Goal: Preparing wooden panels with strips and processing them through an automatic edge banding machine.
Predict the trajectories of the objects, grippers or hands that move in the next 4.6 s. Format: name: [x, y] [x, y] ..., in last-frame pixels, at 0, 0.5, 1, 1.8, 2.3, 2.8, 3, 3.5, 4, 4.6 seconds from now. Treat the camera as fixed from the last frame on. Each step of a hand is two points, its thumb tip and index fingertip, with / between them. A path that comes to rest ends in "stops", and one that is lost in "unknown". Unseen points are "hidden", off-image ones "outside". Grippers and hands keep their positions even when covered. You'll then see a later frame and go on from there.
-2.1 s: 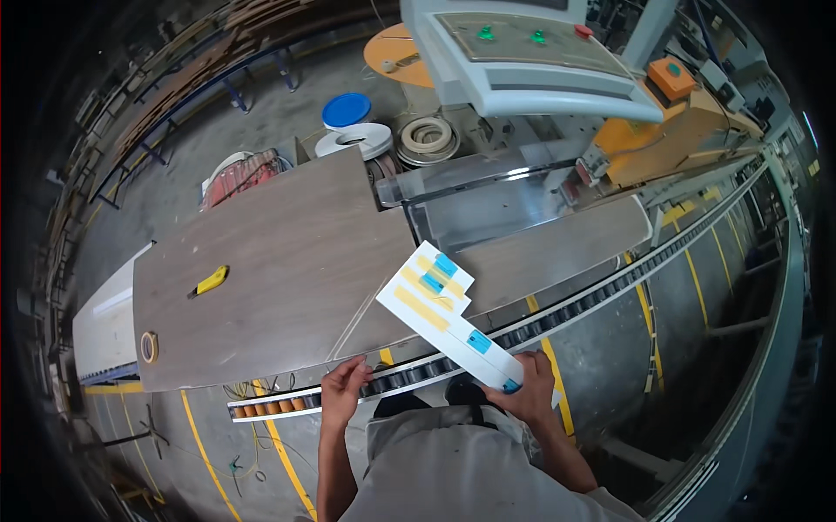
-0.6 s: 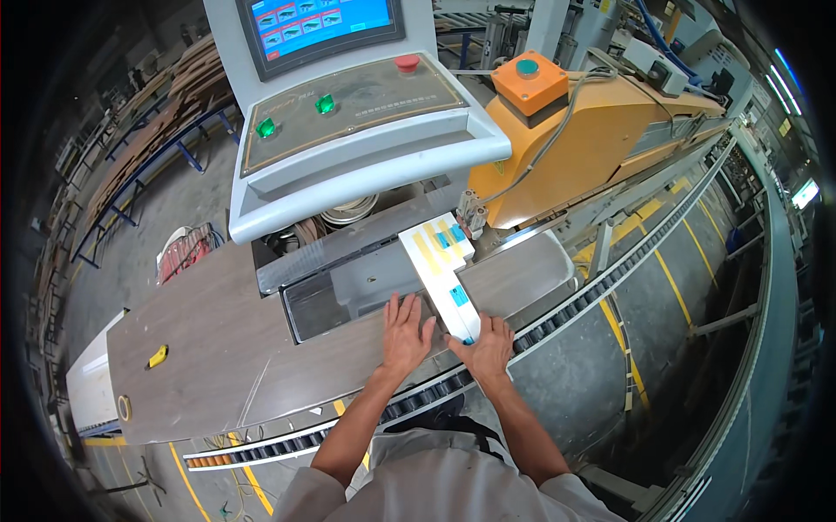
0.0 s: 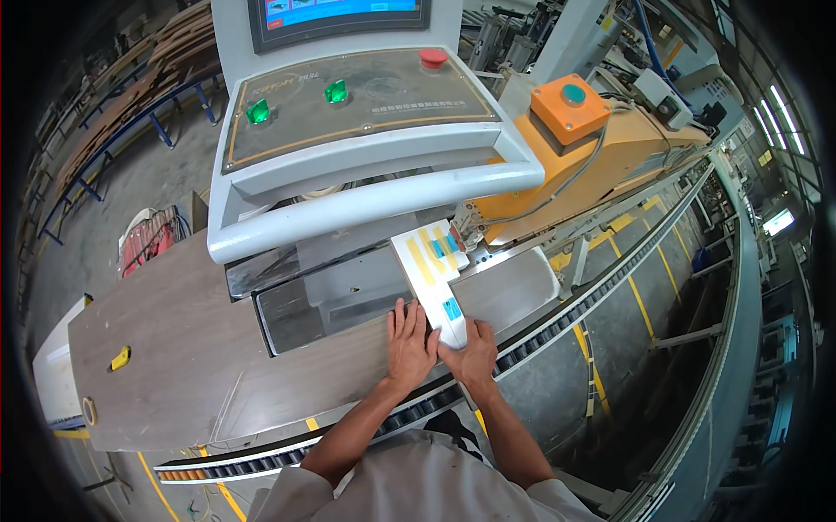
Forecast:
white notched panel with blue labels and yellow tape: [435, 284] [449, 282] [475, 275] [530, 253] [559, 239] [578, 232] [582, 229] [581, 242] [582, 224] [597, 223]
left hand: [436, 333]/[419, 308] [448, 327]/[435, 305] [473, 314]/[462, 293] unknown
right hand: [442, 341]/[463, 322] [455, 336]/[474, 317] [480, 322]/[499, 304] [533, 288]/[548, 274] [561, 269]/[574, 259] [583, 257]/[593, 247] [590, 255]/[602, 241] [651, 326]/[662, 323] [656, 352]/[661, 355] [659, 304]/[662, 305]

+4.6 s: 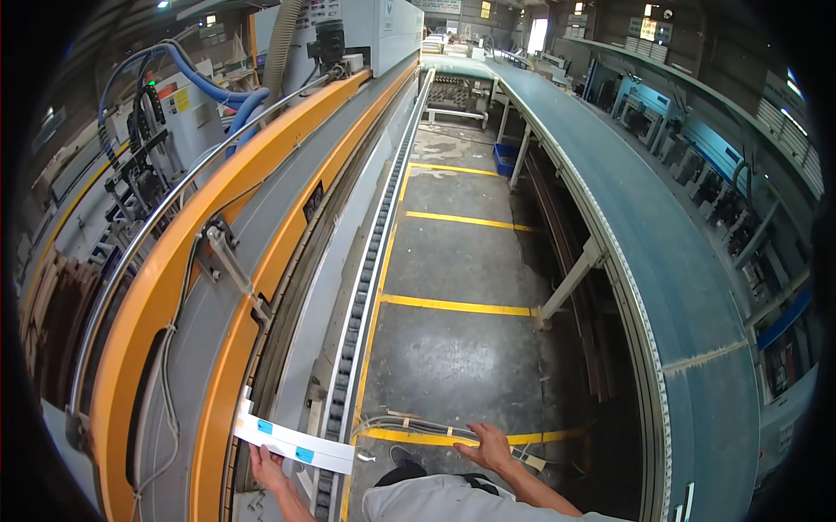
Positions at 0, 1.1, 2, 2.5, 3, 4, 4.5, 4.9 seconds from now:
white notched panel with blue labels and yellow tape: [285, 442] [296, 372] [325, 303] [340, 273] [340, 251] [352, 214] [368, 192] [370, 183]
left hand: [260, 446]/[249, 438] [276, 371]/[267, 365] [303, 302]/[296, 304] [319, 273]/[311, 277] [334, 248]/[318, 254] [347, 209]/[334, 216] [362, 188]/[349, 194] [365, 177]/[353, 183]
right hand: [457, 446]/[469, 426] [495, 362]/[504, 352] [510, 297]/[515, 288] [496, 272]/[502, 265] [504, 253]/[508, 249] [509, 216]/[513, 214] [492, 195]/[495, 194] [488, 182]/[490, 184]

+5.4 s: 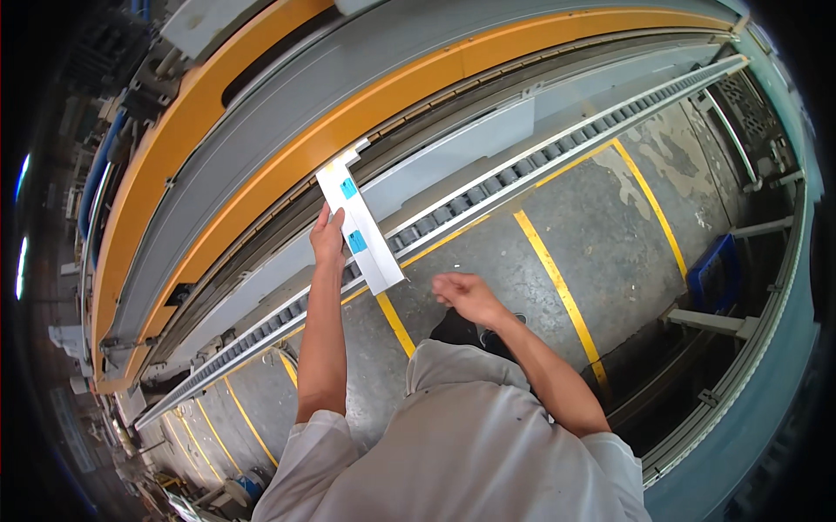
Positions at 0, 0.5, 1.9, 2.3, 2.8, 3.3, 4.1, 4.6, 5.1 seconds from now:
white notched panel with blue labels and yellow tape: [355, 218] [408, 195] [469, 127] [502, 124] [529, 117] [546, 81] [577, 60] [596, 52] hidden
left hand: [342, 210]/[332, 201] [393, 185]/[378, 175] [463, 116]/[452, 108] [495, 113]/[480, 105] [522, 103]/[506, 96] [557, 80]/[532, 85] [588, 70]/[576, 74] [611, 69]/[599, 74] [626, 55]/[614, 62]
right hand: [438, 285]/[434, 282] [468, 256]/[462, 256] [622, 299]/[620, 303] [647, 283]/[644, 285] [664, 275]/[660, 280] [690, 271]/[685, 274] [713, 221]/[709, 226] [717, 214]/[713, 220] [728, 207]/[725, 213]

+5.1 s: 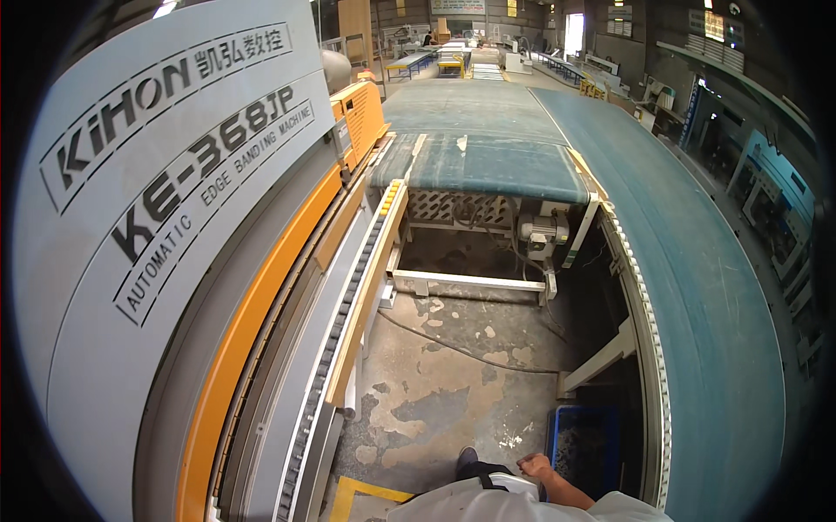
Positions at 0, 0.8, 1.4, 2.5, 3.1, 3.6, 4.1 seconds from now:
white notched panel with blue labels and yellow tape: hidden hidden [234, 442] [260, 387] [289, 351] [308, 330] [326, 290]
left hand: outside [247, 489]/[244, 505] [256, 458]/[251, 469] [279, 386]/[273, 406] [307, 348]/[291, 367] [319, 323]/[299, 346] [332, 283]/[317, 298]
right hand: [516, 464]/[518, 466] [506, 418]/[509, 419] [500, 369]/[502, 372] [501, 309]/[501, 313] [460, 280]/[461, 282] [435, 250]/[433, 253] [400, 241]/[399, 238]

